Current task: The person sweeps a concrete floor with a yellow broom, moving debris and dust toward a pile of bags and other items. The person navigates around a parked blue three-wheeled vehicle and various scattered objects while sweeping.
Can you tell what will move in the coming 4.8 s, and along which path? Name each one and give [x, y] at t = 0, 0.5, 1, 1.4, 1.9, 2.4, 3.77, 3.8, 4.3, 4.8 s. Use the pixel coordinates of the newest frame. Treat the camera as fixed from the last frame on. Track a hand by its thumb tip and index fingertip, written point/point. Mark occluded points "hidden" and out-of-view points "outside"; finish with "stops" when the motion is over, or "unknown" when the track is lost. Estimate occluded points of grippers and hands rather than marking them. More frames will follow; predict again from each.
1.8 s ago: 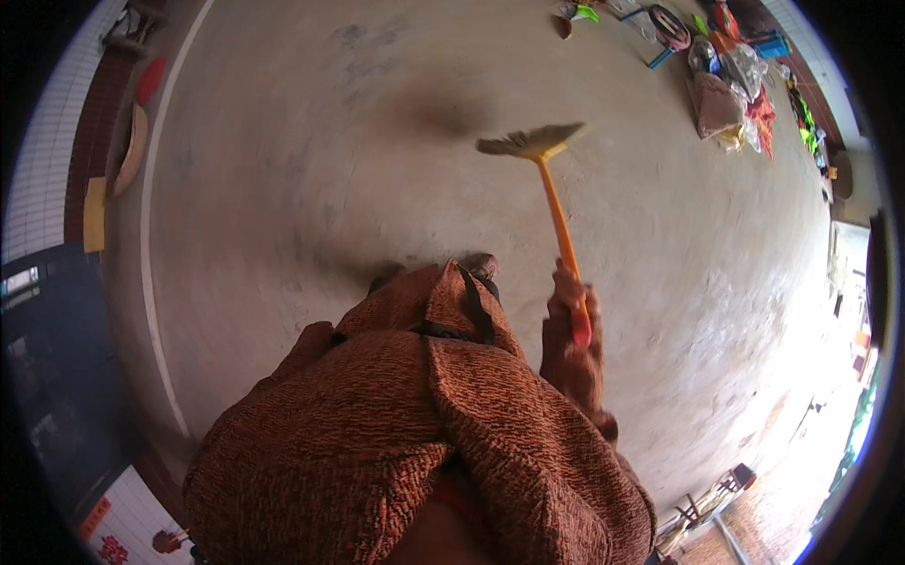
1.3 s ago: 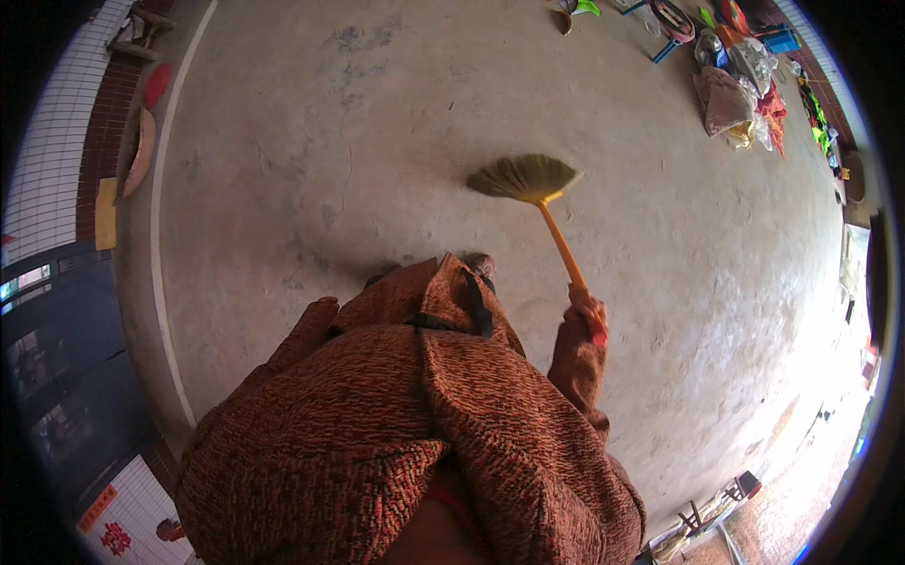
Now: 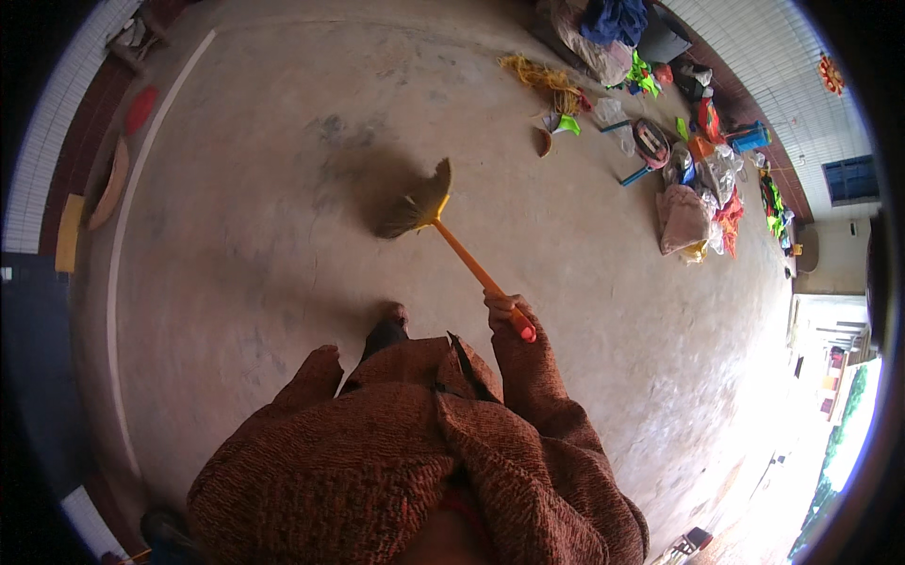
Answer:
yellow-handled straw broom: [451, 240] [590, 284] [622, 199] [562, 115] [584, 144] [635, 223] [649, 239] [652, 243] [647, 177] [650, 183]
left hand: [332, 377]/[337, 363] [348, 335]/[348, 319] [385, 301]/[382, 286] [416, 242]/[412, 228] [396, 220]/[391, 210] [440, 205]/[432, 197] [418, 208]/[417, 202] [420, 208]/[418, 203] [418, 211]/[411, 212] [418, 207]/[411, 214]
right hand: [512, 301]/[499, 284] [608, 353]/[601, 333] [634, 285]/[622, 262] [602, 181]/[582, 165] [608, 193]/[601, 188] [642, 276]/[636, 266] [654, 277]/[652, 273] [658, 282]/[655, 277] [646, 224]/[641, 210] [660, 229]/[654, 224]

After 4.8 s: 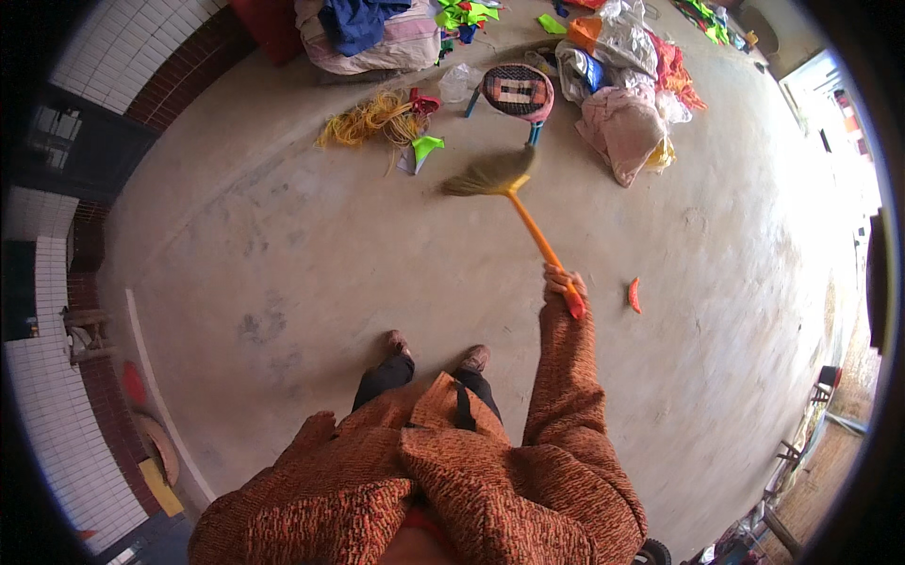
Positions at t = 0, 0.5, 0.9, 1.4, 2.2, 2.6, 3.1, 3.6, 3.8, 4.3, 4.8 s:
yellow-handled straw broom: [523, 215] [625, 324] [650, 262] [606, 170] [688, 276] [634, 233] [698, 257] [661, 228] [680, 230] [741, 268] [671, 365]
left hand: [330, 412]/[334, 410] [338, 373]/[344, 371] [354, 363]/[354, 360] [393, 311]/[392, 312] [457, 239]/[452, 239] [468, 235]/[460, 234] [429, 248]/[428, 246] [455, 236]/[448, 234] [448, 240]/[442, 237] [463, 218]/[460, 215] [529, 170]/[528, 170]
right hand: [570, 274]/[560, 267] [624, 385]/[615, 372] [639, 346]/[634, 324] [617, 213]/[612, 213] [671, 352]/[673, 336] [641, 329]/[635, 307] [684, 311]/[685, 299] [675, 279]/[667, 270] [692, 277]/[685, 270] [709, 303]/[716, 302] [633, 361]/[630, 366]

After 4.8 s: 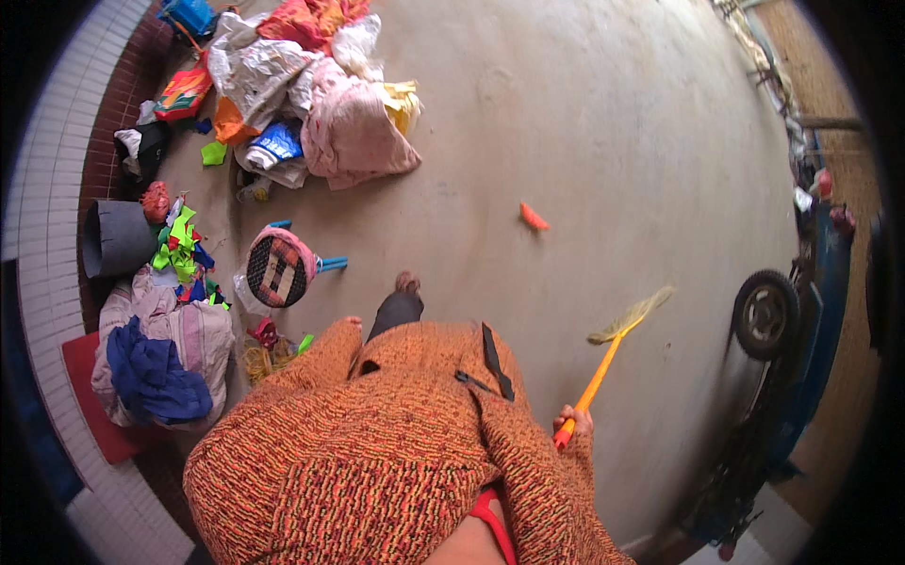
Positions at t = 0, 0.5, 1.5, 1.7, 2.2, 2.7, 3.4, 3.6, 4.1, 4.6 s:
yellow-handled straw broom: [608, 356] [534, 324] [626, 350] [593, 400] [562, 299] [617, 316] [628, 378] [635, 348] [687, 339] [703, 320]
left hand: [361, 327]/[360, 321] [315, 345]/[316, 339] [343, 314]/[343, 310] [342, 312]/[342, 309] [333, 323]/[330, 316] [341, 313]/[344, 300] [439, 321]/[435, 311] [539, 343]/[534, 329] [674, 358]/[655, 346] [657, 335]/[653, 331]
right hand: [573, 410]/[576, 402] [511, 320]/[511, 330] [596, 426]/[603, 404] [576, 426]/[575, 422] [546, 315]/[542, 319] [609, 394]/[603, 387] [621, 376]/[619, 383] [618, 351]/[614, 354] [655, 332]/[649, 330] [643, 368]/[646, 363]

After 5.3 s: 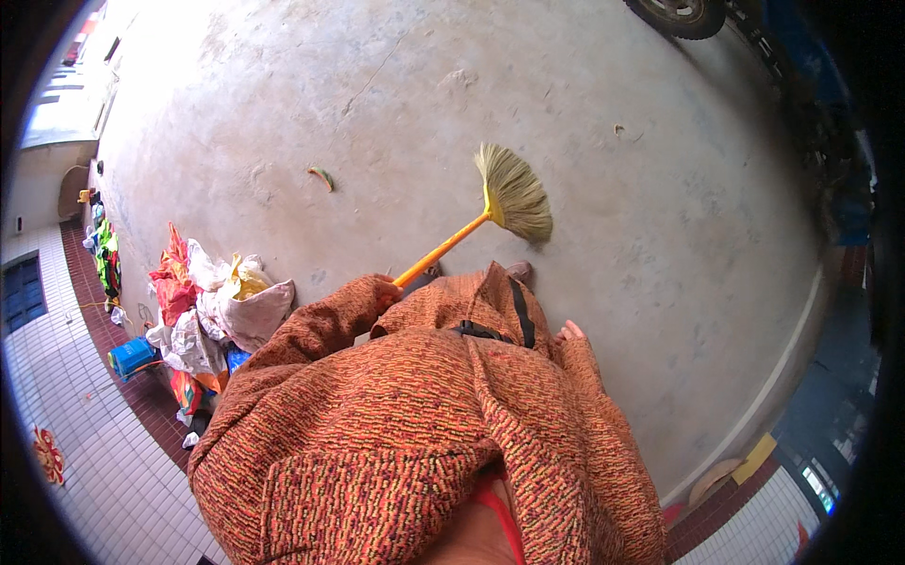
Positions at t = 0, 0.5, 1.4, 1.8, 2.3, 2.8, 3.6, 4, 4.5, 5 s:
yellow-handled straw broom: [470, 229] [365, 182] [534, 200] [439, 134] [589, 138] [654, 203] [583, 23] [689, 85] [672, 109] [555, 26]
left hand: [400, 290]/[405, 292] [330, 303]/[328, 272] [455, 264]/[453, 240] [411, 227]/[403, 210] [505, 243]/[497, 209] [590, 227]/[595, 215] [572, 98]/[554, 79] [666, 123]/[645, 118] [636, 120]/[632, 120] [545, 73]/[526, 67]
right hand: [563, 327]/[569, 319] [545, 318]/[548, 311] [545, 334]/[544, 330] [546, 324]/[545, 320] [560, 326]/[557, 323] [610, 288]/[607, 283] [662, 268]/[660, 274] [685, 268]/[676, 270] [686, 255]/[679, 258] [677, 228]/[671, 228]

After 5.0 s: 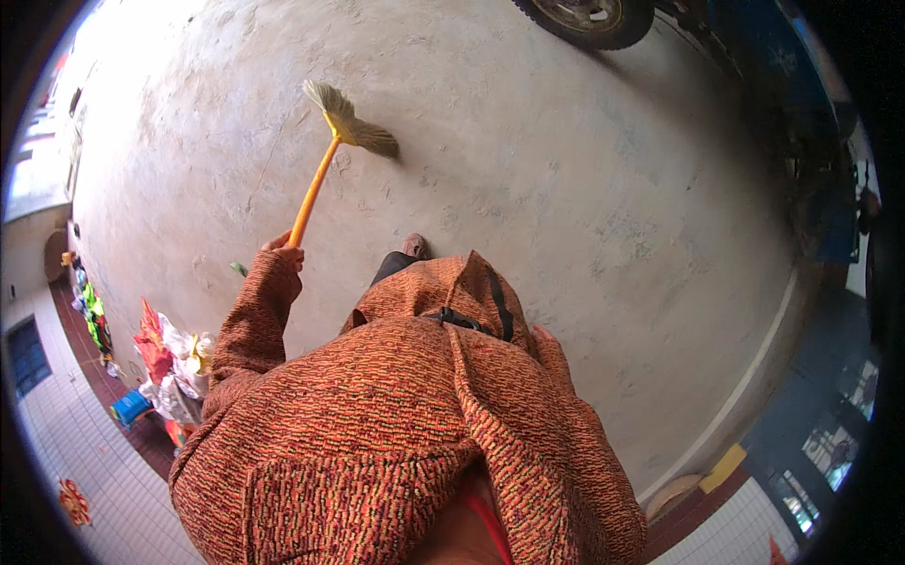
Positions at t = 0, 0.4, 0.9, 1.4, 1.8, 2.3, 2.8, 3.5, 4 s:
yellow-handled straw broom: [325, 164] [374, 152] [495, 178] [389, 135] [337, 110] [511, 127] [473, 123] [407, 65] [474, 52]
left hand: [301, 253]/[298, 235] [329, 266]/[330, 241] [423, 235]/[427, 220] [335, 222]/[334, 205] [302, 221]/[296, 196] [418, 205]/[423, 184] [414, 182]/[414, 171] [362, 193]/[360, 169] [429, 124]/[439, 107]
right hand: [533, 326]/[532, 321] [535, 290]/[538, 279] [547, 317]/[548, 314] [540, 307]/[540, 303] [536, 305]/[535, 301] [532, 298]/[531, 294] [535, 296]/[533, 291] [581, 231]/[580, 225] [592, 194]/[589, 190]

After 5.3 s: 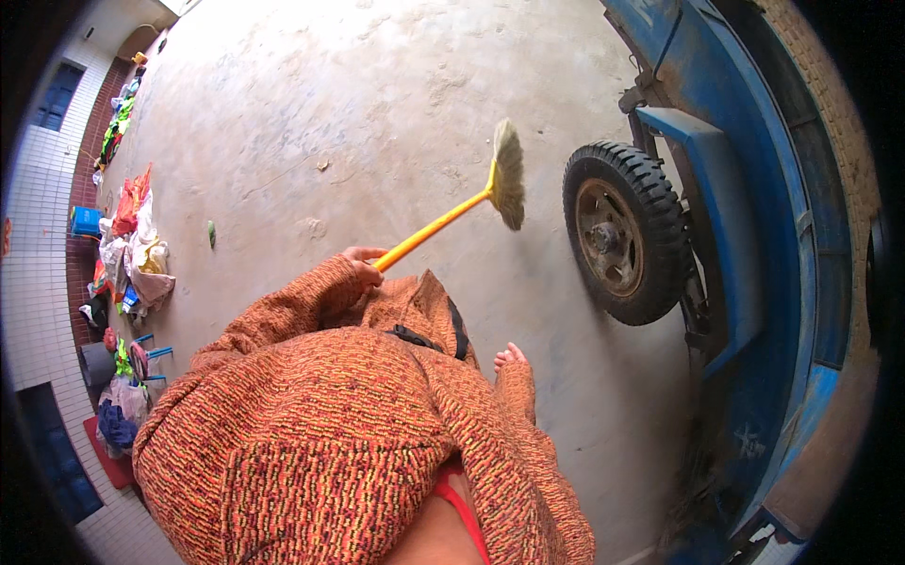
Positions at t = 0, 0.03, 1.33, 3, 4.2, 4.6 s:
yellow-handled straw broom: [464, 208] [467, 211] [486, 76] [478, 95] [436, 103] [403, 80]
left hand: [379, 279]/[389, 255] [384, 279]/[394, 256] [446, 135]/[450, 123] unknown
right hand: [507, 352]/[512, 344] [507, 350]/[513, 342] [493, 115]/[475, 123] [479, 97]/[480, 99] [491, 108]/[486, 112] [490, 86]/[467, 87]

